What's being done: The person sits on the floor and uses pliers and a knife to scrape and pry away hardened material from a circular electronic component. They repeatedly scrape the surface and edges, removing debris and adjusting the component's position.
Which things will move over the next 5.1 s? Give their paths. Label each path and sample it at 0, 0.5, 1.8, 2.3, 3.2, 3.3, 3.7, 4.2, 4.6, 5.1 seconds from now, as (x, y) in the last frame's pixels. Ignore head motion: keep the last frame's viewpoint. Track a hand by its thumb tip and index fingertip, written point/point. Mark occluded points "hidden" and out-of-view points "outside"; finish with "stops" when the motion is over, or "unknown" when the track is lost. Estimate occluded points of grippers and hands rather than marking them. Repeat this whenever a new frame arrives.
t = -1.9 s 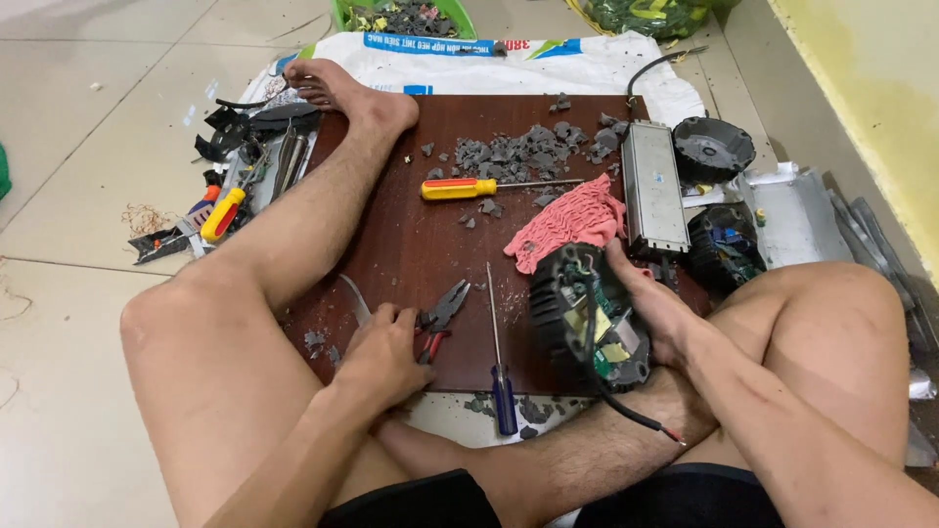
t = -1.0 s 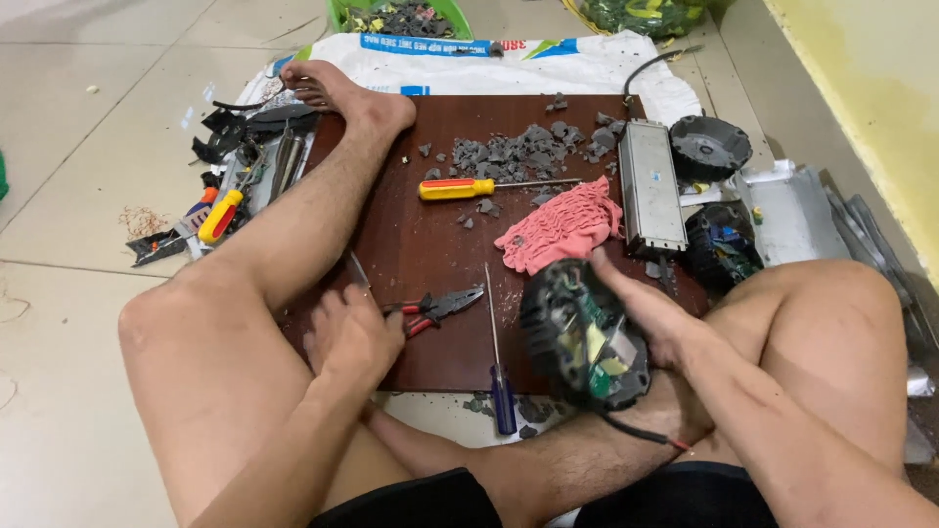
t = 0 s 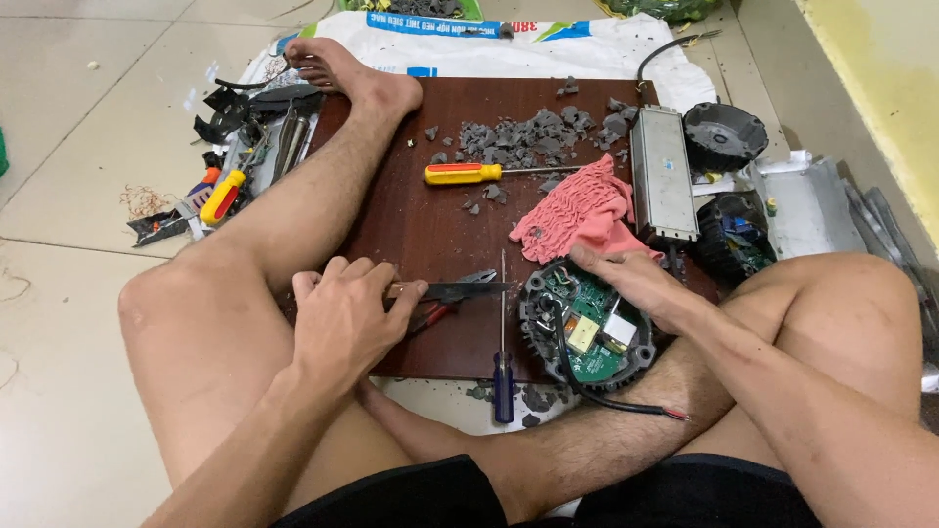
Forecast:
round black housing with green circuit board: (587, 326) (582, 323) (581, 323) (580, 324) (593, 298) (591, 308) (590, 312) (613, 310) (612, 310) (614, 300)
wooden-handled knife: (423, 292) (425, 308) (430, 308) (429, 310) (381, 275) (381, 258) (400, 270) stops
dark blue-handled screwdriver: (503, 348) (503, 348) (503, 348) (503, 348) (503, 348) (503, 348) (503, 348) (498, 312) (509, 311) (522, 309)
left hand: (416, 289)/(390, 300) (425, 304)/(394, 313) (431, 304)/(399, 307) (433, 305)/(401, 307) (384, 287)/(378, 278) (374, 279)/(371, 266) (486, 343)/(467, 331) (485, 324)/(491, 322) (518, 314)/(522, 317) (501, 333)/(503, 332)
right hand: (556, 254)/(571, 276) (574, 253)/(588, 269) (569, 250)/(587, 280) (568, 251)/(593, 290) (612, 230)/(633, 254) (591, 238)/(612, 265) (596, 239)/(610, 264) (590, 242)/(622, 258) (591, 246)/(621, 275) (605, 238)/(629, 261)

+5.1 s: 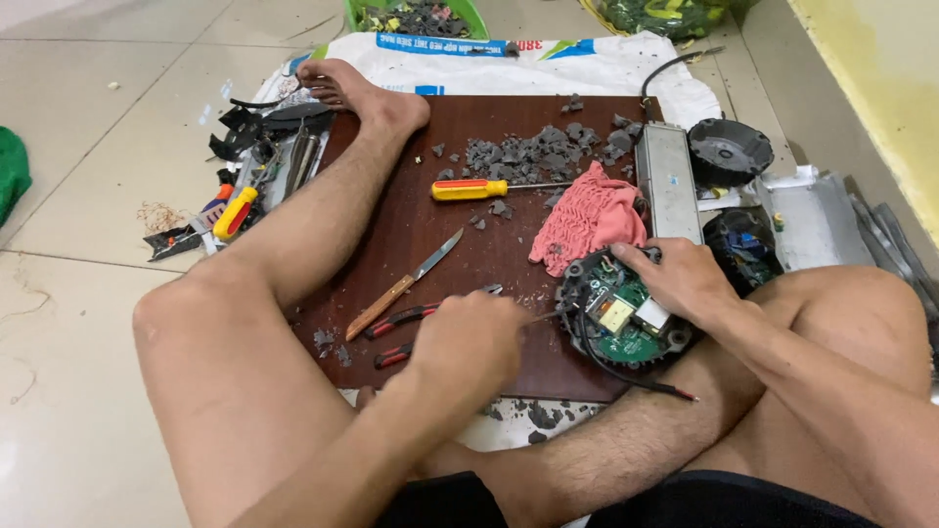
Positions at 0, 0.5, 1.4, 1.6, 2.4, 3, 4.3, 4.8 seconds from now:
dark blue-handled screwdriver: (528, 320) (523, 316) (513, 309) (511, 308) (504, 304) (509, 315) (530, 312) (535, 340)
left hand: (507, 343)/(509, 342) (513, 292)/(522, 293) (486, 316)/(497, 319) (512, 296)/(516, 299) (476, 318)/(490, 314) (490, 331)/(501, 324) (492, 333)/(501, 347) (522, 380)/(528, 355)
right hand: (611, 249)/(636, 272) (611, 249)/(638, 270) (606, 252)/(630, 266) (605, 253)/(628, 267) (602, 259)/(631, 284) (602, 254)/(625, 276) (608, 254)/(629, 273) (625, 251)/(649, 286)

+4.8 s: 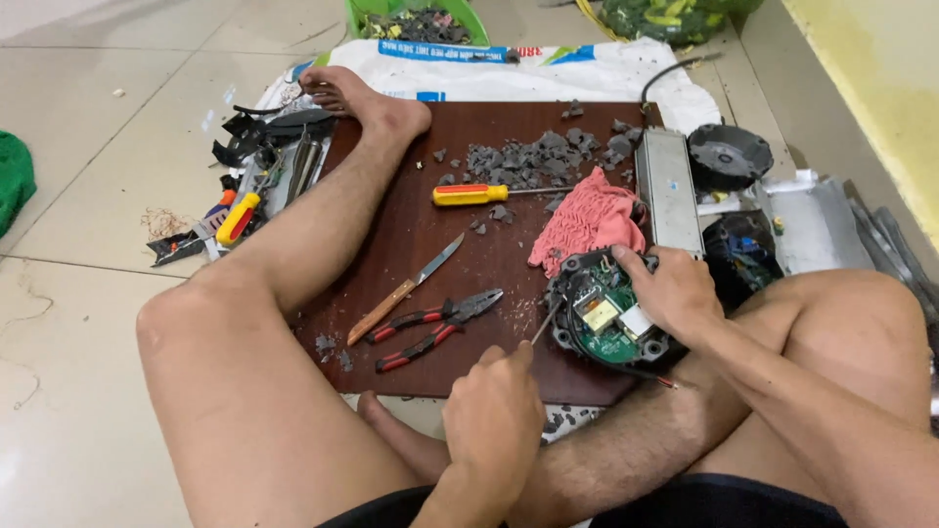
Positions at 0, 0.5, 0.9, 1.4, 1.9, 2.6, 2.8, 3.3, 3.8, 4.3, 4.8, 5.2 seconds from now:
round black housing with green circuit board: (610, 309) (605, 309) (605, 312) (604, 306) (594, 309) (610, 305) (611, 307) (597, 315) (567, 318) (565, 315) (558, 317) (580, 312)
red and black pliers: (446, 315) (446, 315) (446, 315) (446, 315) (446, 315) (446, 315) (446, 315) (446, 315) (446, 315) (446, 315) (446, 315) (406, 332)
dark blue-handled screwdriver: (531, 343) (528, 325) (525, 310) (517, 294) (500, 323) (478, 378) (471, 395) stops
left hand: (520, 383)/(526, 358) (525, 328)/(530, 329) (494, 338)/(511, 324) (486, 309)/(497, 310) (472, 341)/(494, 335) (517, 288)/(505, 279) (581, 270)/(559, 273) (533, 268)/(540, 288) (519, 268)/(525, 287) (534, 308)/(514, 290) (516, 330)/(503, 287) (493, 304)/(480, 296)
right hand: (622, 254)/(647, 289) (618, 251)/(644, 268) (620, 253)/(639, 275) (622, 254)/(636, 282) (587, 249)/(635, 250) (586, 295)/(579, 310) (589, 295)/(579, 322) (574, 297)/(573, 347) (551, 304)/(555, 341) (572, 292)/(586, 295) (538, 313)/(561, 292) (600, 268)/(607, 274)

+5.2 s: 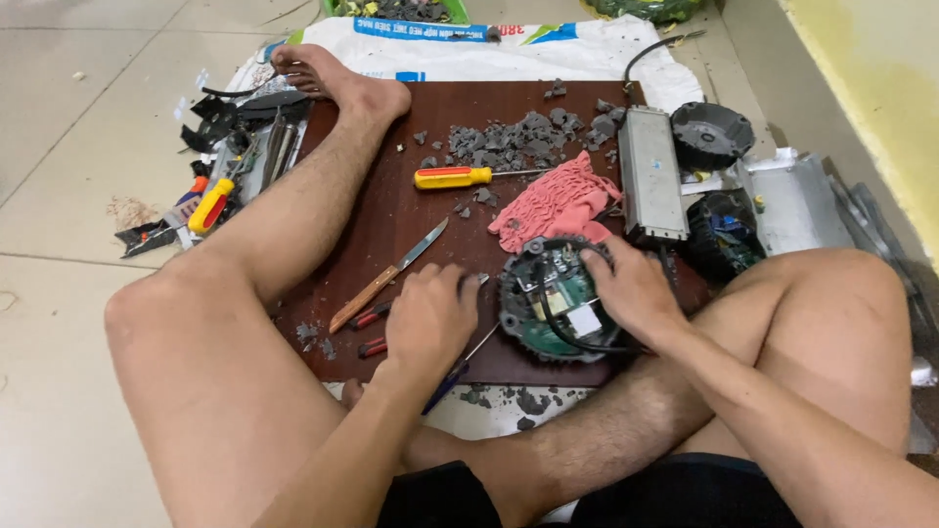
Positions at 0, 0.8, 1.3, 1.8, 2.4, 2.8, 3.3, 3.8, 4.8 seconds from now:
round black housing with green circuit board: (562, 301) (575, 300) (584, 303) (591, 302) (584, 292) (575, 294) (578, 298) stops
red and black pliers: (384, 323) (411, 286) stops
dark blue-handled screwdriver: (465, 361) (479, 341) (466, 309) (470, 304) (475, 298) (483, 305) (492, 314) (500, 322) (511, 319)
left hand: (474, 293)/(462, 286) (461, 343)/(447, 330) (442, 321)/(453, 337) (538, 333)/(541, 332) (466, 309)/(473, 307) (514, 340)/(519, 338) (468, 311)/(471, 314) (490, 342)/(496, 334) (498, 355)/(495, 347)
right hand: (581, 256)/(588, 262) (595, 229)/(610, 246) (599, 236)/(615, 254) (595, 233)/(609, 251) (592, 228)/(611, 241) (594, 227)/(610, 243) (591, 231)/(612, 247) (598, 239)/(620, 265) (605, 242)/(624, 265)

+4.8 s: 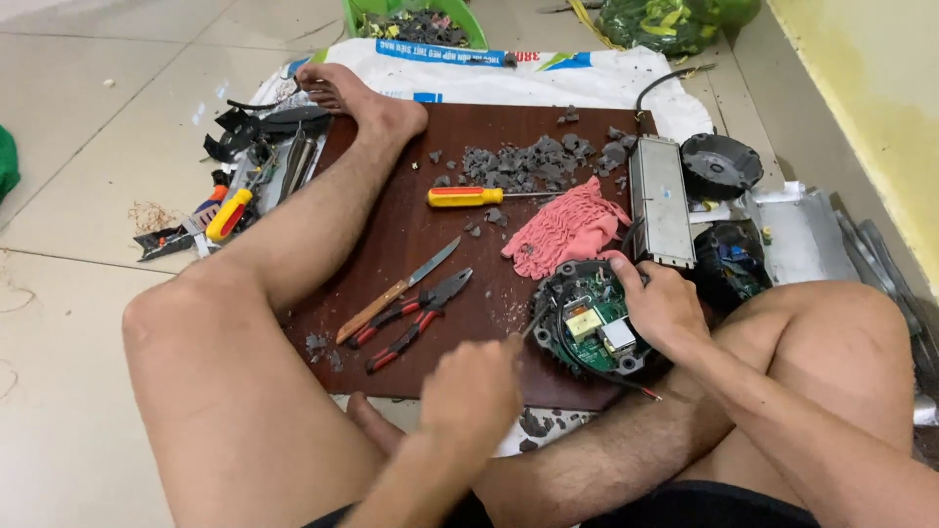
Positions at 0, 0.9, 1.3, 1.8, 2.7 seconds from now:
round black housing with green circuit board: (593, 320) (588, 311) (584, 311) (602, 306) (560, 272)
dark blue-handled screwdriver: (522, 336) (498, 345) (486, 356) (484, 324) (488, 320)
left hand: (508, 371)/(505, 362) (482, 366)/(499, 356) (471, 373)/(488, 356) (474, 336)/(489, 326) (458, 336)/(474, 343)
right hand: (616, 261)/(634, 284) (620, 251)/(629, 266) (609, 249)/(624, 261) (646, 250)/(661, 266) (603, 262)/(633, 277)

